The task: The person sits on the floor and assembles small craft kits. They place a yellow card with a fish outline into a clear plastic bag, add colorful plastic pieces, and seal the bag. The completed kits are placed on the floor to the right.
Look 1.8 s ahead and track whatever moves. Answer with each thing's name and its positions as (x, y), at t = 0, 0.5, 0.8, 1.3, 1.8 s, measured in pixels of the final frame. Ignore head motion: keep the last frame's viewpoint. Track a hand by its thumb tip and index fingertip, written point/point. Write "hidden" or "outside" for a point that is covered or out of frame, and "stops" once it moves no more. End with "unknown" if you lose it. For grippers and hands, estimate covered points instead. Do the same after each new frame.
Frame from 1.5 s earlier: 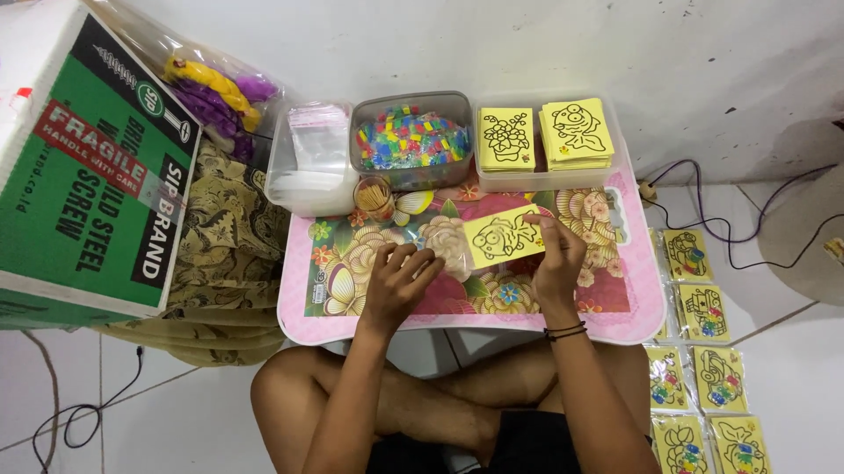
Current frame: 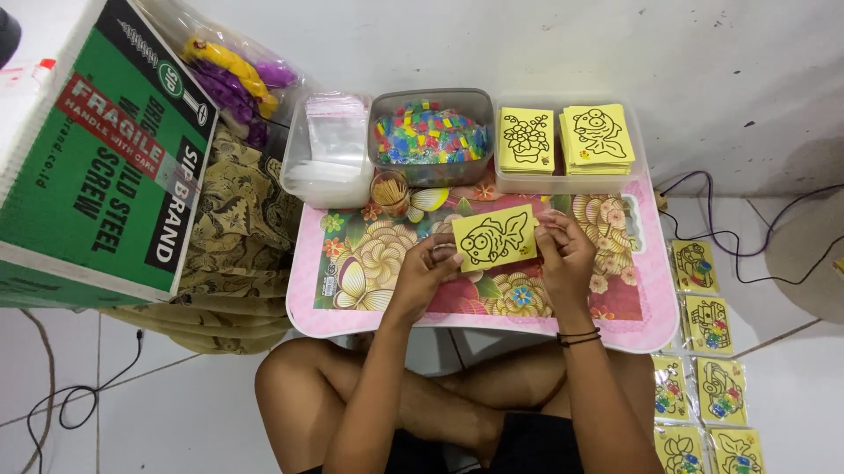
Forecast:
yellow card with fish outline: (494, 237) (475, 237) (465, 243) stops
left hand: (460, 258)/(459, 238) (458, 257)/(450, 230) (457, 256)/(451, 236) (446, 261)/(445, 234) (445, 258)/(444, 226)
right hand: (541, 228)/(542, 214) (516, 242)/(519, 227) (511, 245)/(507, 237) (515, 241)/(505, 240) (522, 238)/(510, 242)

